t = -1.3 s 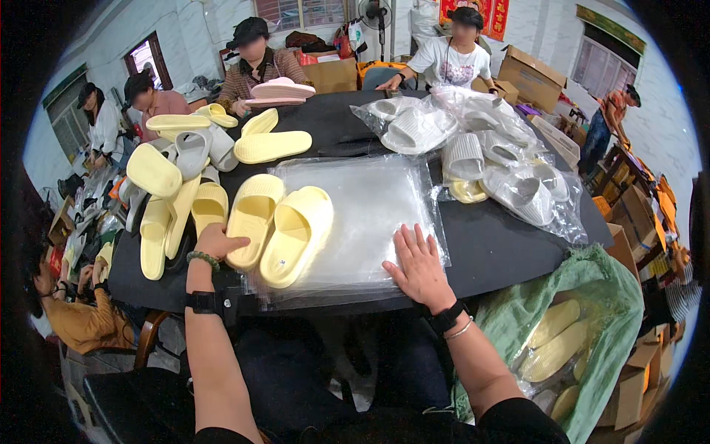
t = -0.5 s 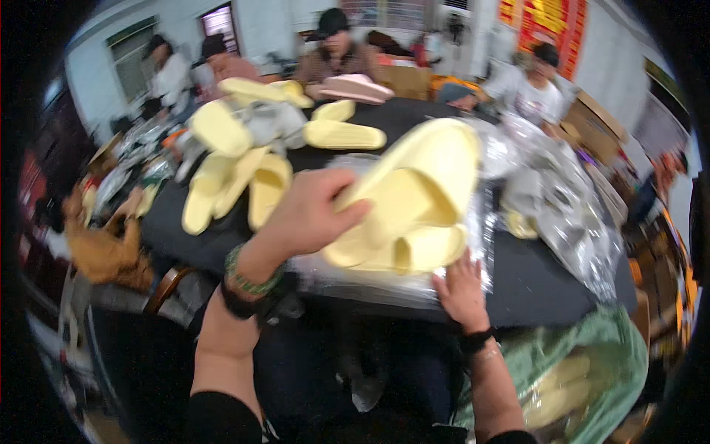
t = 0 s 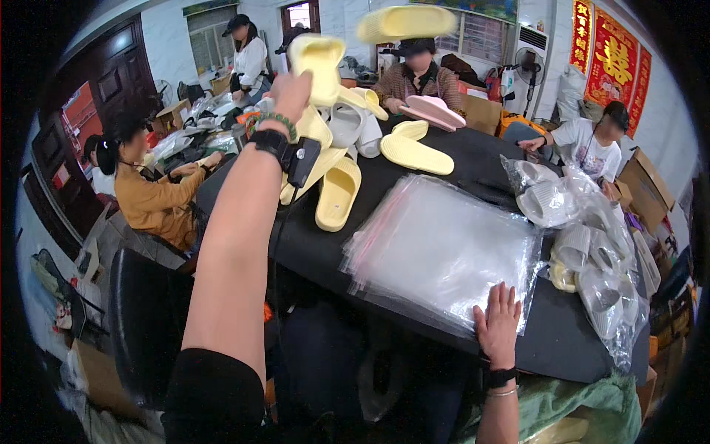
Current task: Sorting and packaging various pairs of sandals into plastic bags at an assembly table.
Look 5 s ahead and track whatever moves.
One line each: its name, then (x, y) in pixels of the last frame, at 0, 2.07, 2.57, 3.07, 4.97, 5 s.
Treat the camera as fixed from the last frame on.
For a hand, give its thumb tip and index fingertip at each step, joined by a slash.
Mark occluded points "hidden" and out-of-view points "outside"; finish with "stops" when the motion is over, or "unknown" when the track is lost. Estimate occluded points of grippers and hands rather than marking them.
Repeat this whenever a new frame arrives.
yellow slide sandal: (317, 69) (275, 128) (275, 128) (275, 128) hidden hidden
green woven sack: (555, 413) (555, 413) (555, 413) (555, 413) outside outside
left hand: (306, 77)/(302, 85) (328, 143)/(320, 125) (335, 155)/(328, 128) (462, 296)/(471, 266) (444, 305)/(462, 283) (443, 305)/(461, 283)
right hand: (477, 309)/(499, 288) (476, 314)/(501, 290) (475, 312)/(500, 291) (471, 310)/(497, 289) (590, 403)/(595, 400) (586, 415)/(590, 412)

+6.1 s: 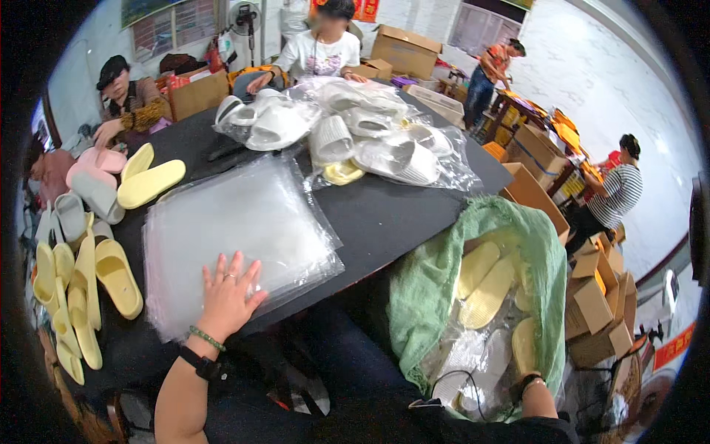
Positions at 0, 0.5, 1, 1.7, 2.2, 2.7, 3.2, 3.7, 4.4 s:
bunch of bagged grey and yellow sandals: (475, 361) (475, 361) (462, 358) (467, 361) (478, 358) (472, 359) (470, 357) (472, 351) (474, 328)
right hand: (506, 385)/(515, 381) (492, 368)/(490, 386) (465, 395)/(473, 388) (475, 346)/(476, 354) (511, 411)/(508, 393) (480, 398)/(457, 402) (468, 388)/(448, 404) (467, 378)/(447, 389) (473, 367)/(448, 369)

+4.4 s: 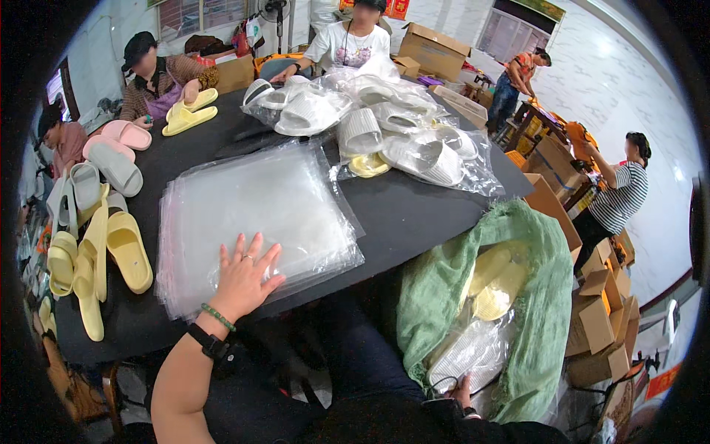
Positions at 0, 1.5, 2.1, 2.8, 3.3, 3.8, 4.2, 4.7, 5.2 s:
green woven sack: (486, 311) (486, 311) (486, 311) (486, 311) (486, 311) (486, 311) (481, 292) (487, 313) (482, 319)
bunch of bagged grey and yellow sandals: (479, 333) (481, 321) (541, 265) (474, 102) (363, 96) (379, 104) stops
right hand: (472, 373)/(447, 372) (492, 357)/(476, 355) (570, 290)/(572, 279) (487, 91)/(515, 71) (377, 130)/(371, 90) (419, 140)/(430, 103) (490, 252)/(487, 255) (561, 332)/(561, 338) (525, 345)/(533, 341)

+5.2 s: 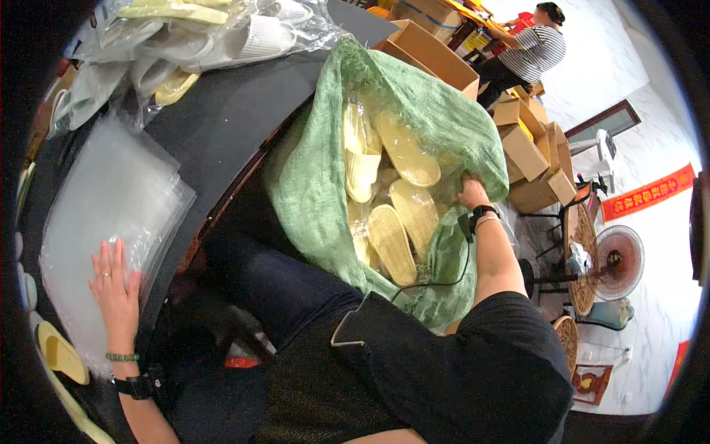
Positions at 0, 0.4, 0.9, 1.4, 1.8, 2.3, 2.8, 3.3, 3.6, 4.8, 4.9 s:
green woven sack: (388, 183) (376, 181) (342, 185) stops
bunch of bagged yellow and white sandals: (402, 231) (402, 231) (399, 237) (404, 230) (403, 229) (402, 233) (400, 240) (390, 241) hidden hidden hidden
right hand: (457, 193)/(465, 186) (430, 199)/(449, 189) (431, 204)/(451, 195) (428, 204)/(439, 189) (428, 204)/(434, 189) (441, 207)/(445, 196) (432, 218)/(452, 212) (401, 218)/(414, 201) (304, 195)/(305, 171) (260, 222)/(248, 207) (261, 224)/(249, 210)

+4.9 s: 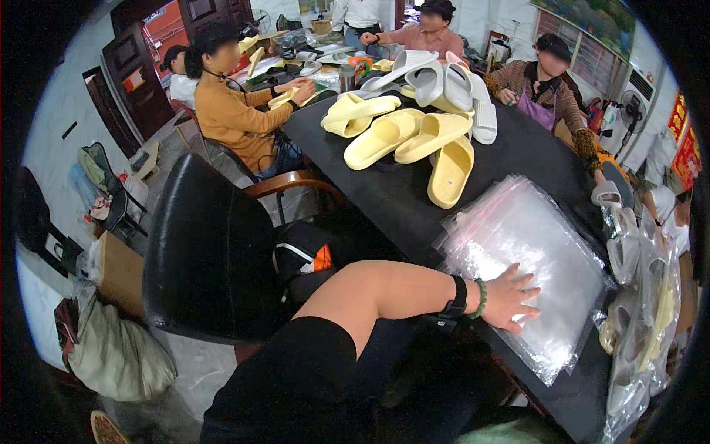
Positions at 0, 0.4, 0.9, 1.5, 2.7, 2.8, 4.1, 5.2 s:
bunch of bagged yellow and white sandals: hidden hidden outside outside (649, 363) (648, 362) (630, 378) (630, 378)
left hand: (517, 333)/(537, 313) (515, 334)/(537, 313) (509, 323)/(532, 306) stops
right hand: (482, 398)/(491, 385) (480, 409)/(489, 394) outside outside (623, 401)/(641, 400) (613, 402)/(632, 398) outside outside/(612, 439)

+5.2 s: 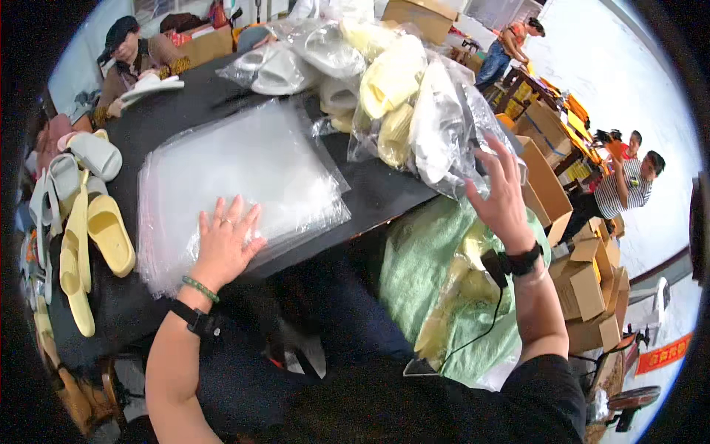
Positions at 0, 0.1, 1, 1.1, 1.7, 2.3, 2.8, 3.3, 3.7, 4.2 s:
bagged pair of black sandals: (484, 128) (484, 128) (503, 97) (501, 85) (237, 65) (226, 186) (246, 179) (228, 179) stops
left hand: (258, 239)/(253, 203) (259, 243)/(252, 209) (255, 246)/(247, 213) (261, 240)/(254, 208) (243, 215)/(232, 194) (134, 189)/(128, 182) (156, 185)/(145, 189) (137, 215)/(138, 229) (144, 202)/(129, 204) (125, 214)/(127, 195)
right hand: (470, 182)/(479, 151) (466, 157)/(490, 111) (530, 76)/(531, 60) (545, 48)/(544, 41) outside (289, 129)/(300, 129) (324, 138)/(339, 117) (295, 110)/(299, 88) (297, 125)/(306, 107) (294, 125)/(299, 107)

